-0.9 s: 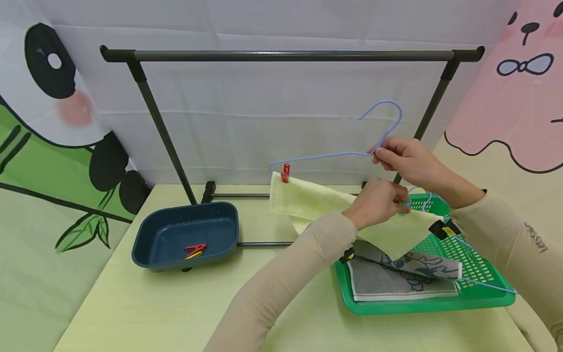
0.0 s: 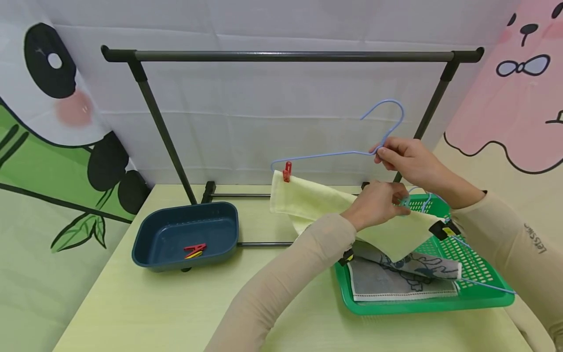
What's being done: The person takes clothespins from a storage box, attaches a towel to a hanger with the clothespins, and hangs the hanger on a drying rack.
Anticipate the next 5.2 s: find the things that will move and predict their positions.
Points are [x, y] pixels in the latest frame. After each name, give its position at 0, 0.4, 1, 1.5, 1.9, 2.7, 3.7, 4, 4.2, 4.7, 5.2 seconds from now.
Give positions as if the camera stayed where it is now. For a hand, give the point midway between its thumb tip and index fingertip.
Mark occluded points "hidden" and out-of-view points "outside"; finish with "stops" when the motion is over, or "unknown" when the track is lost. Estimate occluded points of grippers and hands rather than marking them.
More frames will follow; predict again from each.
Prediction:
blue wire hanger: [370, 154] [373, 154] [374, 152] [372, 155] [368, 156] [369, 150] [358, 122] [353, 118] [349, 114] [332, 100] [320, 94]
pale yellow towel: [339, 205] [362, 228] [359, 217] [358, 216] [356, 217] [354, 214] [339, 197] [335, 194] [332, 192] [321, 184] [314, 179]
turquoise clothespin: [406, 203] [405, 206] [407, 203] [405, 203] [403, 203] [401, 197] [392, 173] [389, 171] [385, 167] [373, 156] [363, 151]
left hand: [401, 207] [387, 202] [347, 180] [321, 160] [315, 159] [313, 157] [296, 133] [291, 130] [287, 127] [272, 116] [261, 109]
right hand: [368, 157] [370, 157] [370, 154] [368, 156] [366, 158] [367, 157] [379, 143] [380, 144] [383, 143] [387, 142] [390, 144]

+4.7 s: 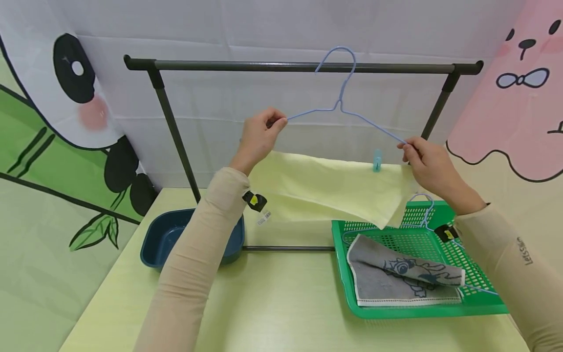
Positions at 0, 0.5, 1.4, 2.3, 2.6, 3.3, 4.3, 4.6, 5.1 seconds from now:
blue wire hanger: [339, 108] [327, 102] [322, 99] [306, 110] [298, 113] [284, 116] [263, 116] [257, 115] [246, 113]
pale yellow towel: [327, 188] [321, 183] [317, 183] [311, 192] [306, 194] [291, 197] [273, 197] [269, 197] [260, 196]
turquoise clothespin: [377, 161] [367, 157] [361, 156] [346, 166] [339, 170] [322, 174] [299, 175] [292, 174] [283, 174]
left hand: [280, 122] [270, 115] [267, 112] [260, 123] [256, 125] [242, 126] [225, 121] [220, 122] [214, 118]
right hand: [391, 149] [393, 151] [386, 150] [371, 162] [364, 165] [345, 171] [321, 172] [314, 173] [303, 173]

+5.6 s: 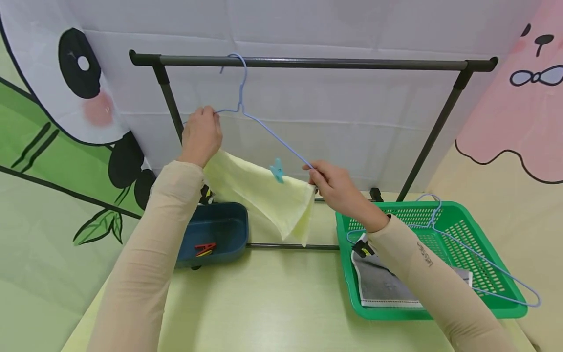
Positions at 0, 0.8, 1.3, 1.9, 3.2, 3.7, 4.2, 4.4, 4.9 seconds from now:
blue wire hanger: [241, 110] [225, 109] stops
pale yellow towel: [259, 192] [249, 189] [247, 186] [238, 186] stops
turquoise clothespin: [277, 170] [263, 169] [261, 169] [251, 175] stops
gray patterned towel: [383, 282] [383, 282] [383, 282] [383, 282] [383, 282] [383, 282] [403, 272] stops
left hand: [210, 115] [203, 109] [205, 124] [209, 197] [209, 244] [203, 243] stops
right hand: [298, 172] [279, 172] [284, 186] [312, 204] [381, 226] [413, 223] [426, 223] [427, 225] [424, 228]

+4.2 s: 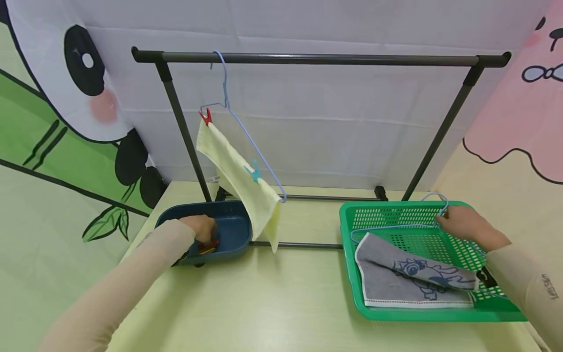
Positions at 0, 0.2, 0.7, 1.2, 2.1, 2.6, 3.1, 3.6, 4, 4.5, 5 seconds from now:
blue wire hanger: [438, 225] [438, 224] [438, 222] [437, 223] [440, 221] [438, 217] [438, 216] [438, 214] [438, 213] [449, 208] [465, 196]
gray patterned towel: [410, 276] [410, 275] [411, 272] [412, 272] [415, 270] [414, 270] [415, 270] [416, 268] [417, 269] [420, 270] [428, 265]
red clothespin: [211, 244] [212, 244] [212, 243] [211, 243] [211, 242] [213, 236] [212, 228] [212, 220] [211, 214] [208, 207] [209, 205]
left hand: [204, 243] [205, 244] [205, 244] [205, 244] [206, 241] [204, 236] [206, 231] [204, 222] [204, 212] stops
right hand: [432, 223] [433, 224] [430, 228] [426, 231] [427, 230] [424, 223] [423, 221] [426, 217] [425, 213] [434, 204] [448, 193]

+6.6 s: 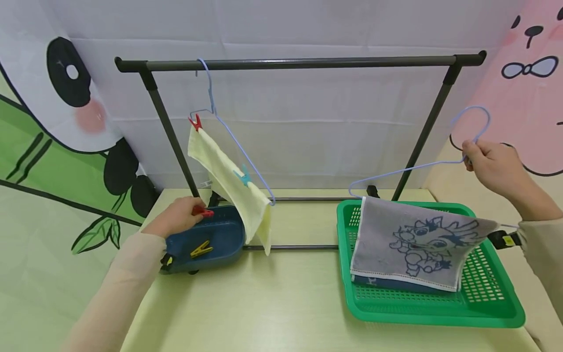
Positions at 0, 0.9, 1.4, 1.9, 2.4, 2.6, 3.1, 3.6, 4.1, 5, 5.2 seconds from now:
blue wire hanger: [464, 161] [461, 153] [454, 157] [450, 160] [449, 163] [450, 164] [448, 167] [445, 169] [440, 172] stops
red clothespin: [205, 213] [203, 189] [211, 167] [249, 158] [295, 190] [308, 198] [331, 220] [342, 214] [346, 201] [357, 203] [357, 205]
left hand: [199, 213] [199, 187] [204, 164] [245, 160] [293, 196] [306, 209] [331, 224] [337, 210] [343, 203] [351, 201] [352, 201]
right hand: [457, 155] [453, 147] [445, 150] [441, 154] [439, 157] [440, 157] [439, 160] [437, 163] [432, 165] stops

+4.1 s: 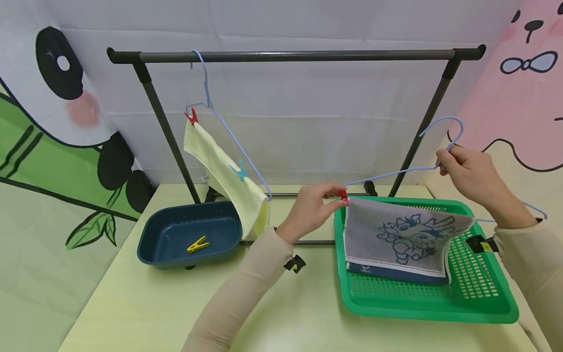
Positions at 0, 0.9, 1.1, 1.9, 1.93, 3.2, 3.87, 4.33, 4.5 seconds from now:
red clothespin: [343, 197] [354, 199] [354, 201] [357, 202] [358, 202] [359, 204] [360, 210] stops
left hand: [340, 199] [348, 197] [349, 197] [355, 197] [355, 197] [357, 201] stops

